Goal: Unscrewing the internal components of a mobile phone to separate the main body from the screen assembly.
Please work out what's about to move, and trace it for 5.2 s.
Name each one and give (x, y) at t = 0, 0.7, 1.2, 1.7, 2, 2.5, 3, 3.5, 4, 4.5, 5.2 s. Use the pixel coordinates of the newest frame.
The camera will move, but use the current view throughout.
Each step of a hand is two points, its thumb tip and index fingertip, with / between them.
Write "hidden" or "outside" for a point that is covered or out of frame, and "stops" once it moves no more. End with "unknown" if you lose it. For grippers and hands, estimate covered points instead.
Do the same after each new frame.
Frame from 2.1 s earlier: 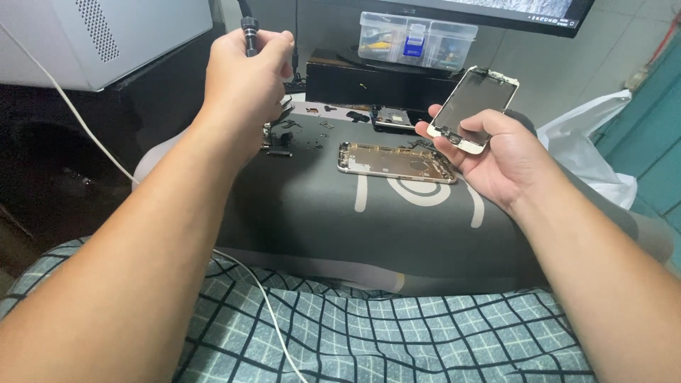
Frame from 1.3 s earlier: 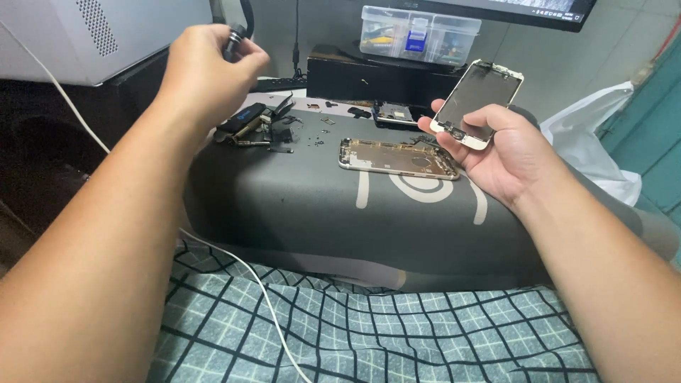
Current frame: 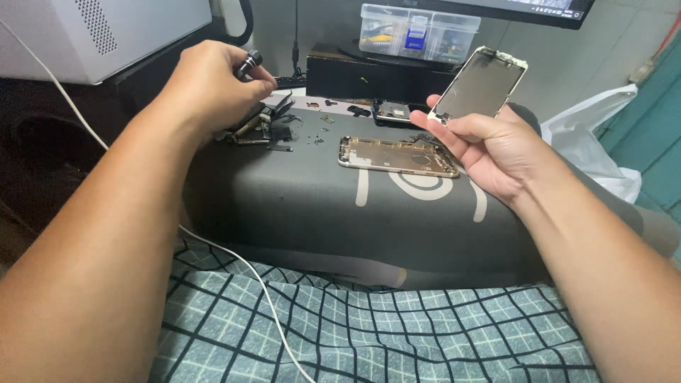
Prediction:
black precision screwdriver: (245, 69) (268, 98) (262, 91) (245, 80) (235, 79) (280, 82) (283, 86) (264, 73) (307, 58) (344, 66) (371, 89)
white phone screen assembly: (479, 93) (477, 94) (476, 94) (475, 95) (474, 95) (476, 95) (476, 95) (476, 95) (476, 92) (472, 83) (454, 82)
small metal bracket: (289, 118) (289, 118) (289, 118) (289, 118) (289, 118) hidden hidden hidden (340, 64) (371, 88) (414, 122)
left hand: (268, 82)/(271, 92) (296, 137)/(293, 132) (288, 120)/(282, 123) (263, 106)/(263, 112) (257, 101)/(251, 106) (275, 101)/(274, 104) (281, 117)/(265, 109) (272, 89)/(248, 98) (338, 75)/(333, 82) (390, 92)/(386, 91) (409, 109)/(410, 109)
right hand: (446, 126)/(443, 103) (455, 114)/(449, 105) (457, 112)/(449, 102) (458, 111)/(452, 101) (458, 111)/(450, 101) (460, 112)/(455, 104) (461, 112)/(455, 100) (467, 103)/(457, 95) (468, 107)/(445, 101) (458, 102)/(441, 89) (431, 122)/(428, 90)

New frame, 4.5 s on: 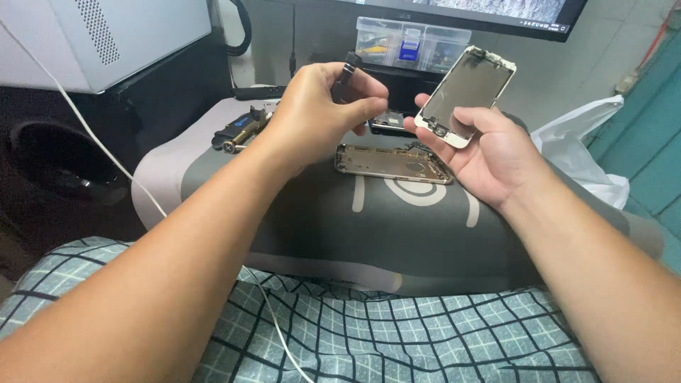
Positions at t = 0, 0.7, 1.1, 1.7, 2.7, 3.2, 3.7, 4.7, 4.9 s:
black precision screwdriver: (343, 79) (369, 100) (377, 106) (378, 107) (365, 96) (356, 71) (246, 66) (260, 76) (260, 75)
white phone screen assembly: (466, 96) (449, 95) (449, 96) (448, 97) (444, 95) stops
small metal bracket: (369, 99) (411, 133) (413, 136) (412, 137) (409, 130) stops
left hand: (387, 104)/(384, 102) (406, 120)/(407, 120) (406, 127)/(402, 126) (403, 128)/(402, 129) (396, 121)/(392, 122) (378, 74)/(379, 93) (258, 66)/(249, 57) (269, 88)/(246, 37) (271, 89)/(251, 45)
right hand: (453, 113)/(436, 101) (427, 132)/(424, 102) (426, 134)/(414, 96) (425, 135)/(413, 94) (416, 136)/(407, 100) (419, 136)/(412, 94) (422, 139)/(418, 100) stops

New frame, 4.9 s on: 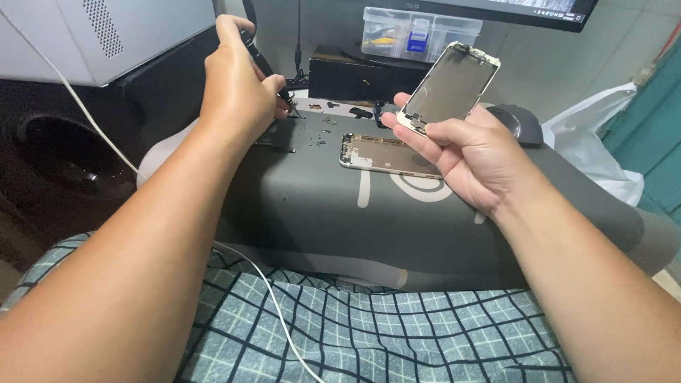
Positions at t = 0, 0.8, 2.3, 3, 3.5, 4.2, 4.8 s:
black precision screwdriver: (264, 67) (265, 68) (364, 83) (365, 82) (365, 82) (350, 72) (359, 75)
white phone screen assembly: (449, 90) (450, 90) (448, 89) (448, 91) (449, 90) (419, 98) (417, 97)
left hand: (275, 81)/(254, 36) (278, 83)/(254, 30) (371, 88)/(340, 39) (372, 88)/(345, 31) (369, 90)/(344, 30) (360, 71)/(317, 32) (371, 72)/(327, 37)
right hand: (427, 131)/(421, 94) (428, 132)/(420, 93) (423, 131)/(413, 91) (424, 132)/(420, 93) (424, 132)/(420, 92) (424, 138)/(411, 118) (408, 116)/(394, 111)

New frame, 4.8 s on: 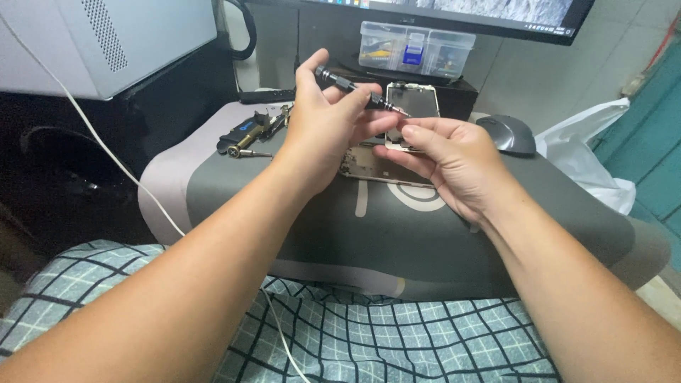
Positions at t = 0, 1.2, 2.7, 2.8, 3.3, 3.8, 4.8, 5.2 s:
black precision screwdriver: (356, 90) (357, 93) (357, 90) (357, 90) (357, 89) (355, 90) (355, 92) (344, 75)
left hand: (368, 88)/(326, 54) (372, 90)/(328, 54) (369, 91)/(330, 49) (370, 91)/(332, 49) (369, 91)/(332, 49) (371, 86)/(331, 50) (370, 86)/(330, 51) (358, 69)/(314, 27)
right hand: (404, 130)/(391, 125) (409, 127)/(404, 123) (406, 131)/(411, 131) (406, 132)/(411, 132) (407, 132)/(413, 134) (405, 134)/(407, 128) (404, 132)/(409, 131) (421, 132)/(401, 130)

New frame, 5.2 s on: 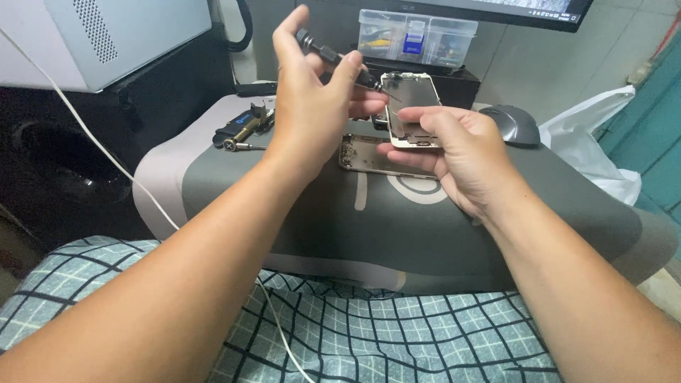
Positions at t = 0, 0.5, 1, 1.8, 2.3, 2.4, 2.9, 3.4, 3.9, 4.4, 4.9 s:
black precision screwdriver: (340, 63) (380, 63) (389, 66) (414, 64) (412, 71) (409, 67) (411, 66) (414, 69) (417, 73) (388, 50) (255, 56)
white phone screen assembly: (413, 106) (417, 103) (420, 103) (422, 102) (422, 101) (422, 100) (422, 101) (424, 101) (427, 100) (416, 106) (452, 101)
small metal bracket: (419, 138) (412, 140) (410, 142) (408, 145) (407, 145) (407, 146) (407, 145) (407, 145) (408, 146) hidden hidden
left hand: (355, 56)/(309, 13) (396, 70)/(377, 9) (402, 80)/(394, 10) (423, 66)/(441, 11) (404, 62)/(434, 9) (421, 65)/(434, 16) (421, 67)/(433, 14) (420, 72)/(438, 15) (403, 79)/(447, 5) (402, 56)/(382, 14) (253, 48)/(233, 12)
right hand: (421, 121)/(400, 120) (419, 136)/(400, 115) (415, 137)/(398, 114) (406, 139)/(387, 120) (408, 141)/(387, 114) (409, 143)/(388, 116) (411, 145)/(388, 116) (409, 142)/(390, 116) (406, 138)/(387, 117) (416, 131)/(414, 94) (430, 124)/(420, 101)

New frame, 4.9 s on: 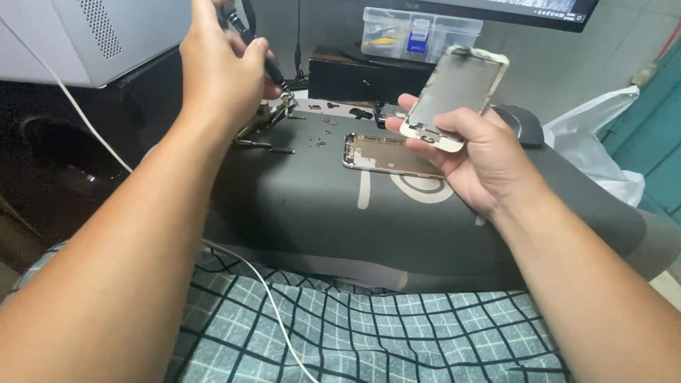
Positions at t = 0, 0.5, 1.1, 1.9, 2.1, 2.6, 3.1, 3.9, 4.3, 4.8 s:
black precision screwdriver: (257, 51) (265, 75) (263, 73) (296, 62) (315, 67) (329, 68) (340, 70) (342, 74) (341, 71) (340, 65)
left hand: (256, 44)/(236, 7) (268, 70)/(253, 27) (262, 72)/(248, 33) (290, 48)/(263, 35) (309, 47)/(281, 41) (327, 45)/(297, 42) (341, 48)/(313, 34) (343, 54)/(315, 35) (346, 53)/(317, 31) (347, 50)/(319, 22)
right hand: (433, 121)/(423, 98) (479, 89)/(442, 100) (490, 80)/(435, 82) (466, 80)/(431, 91) (463, 85)/(441, 79) (450, 89)/(421, 98) (445, 96)/(442, 96) (445, 94)/(435, 97) (442, 95)/(434, 97) (443, 94)/(423, 102)

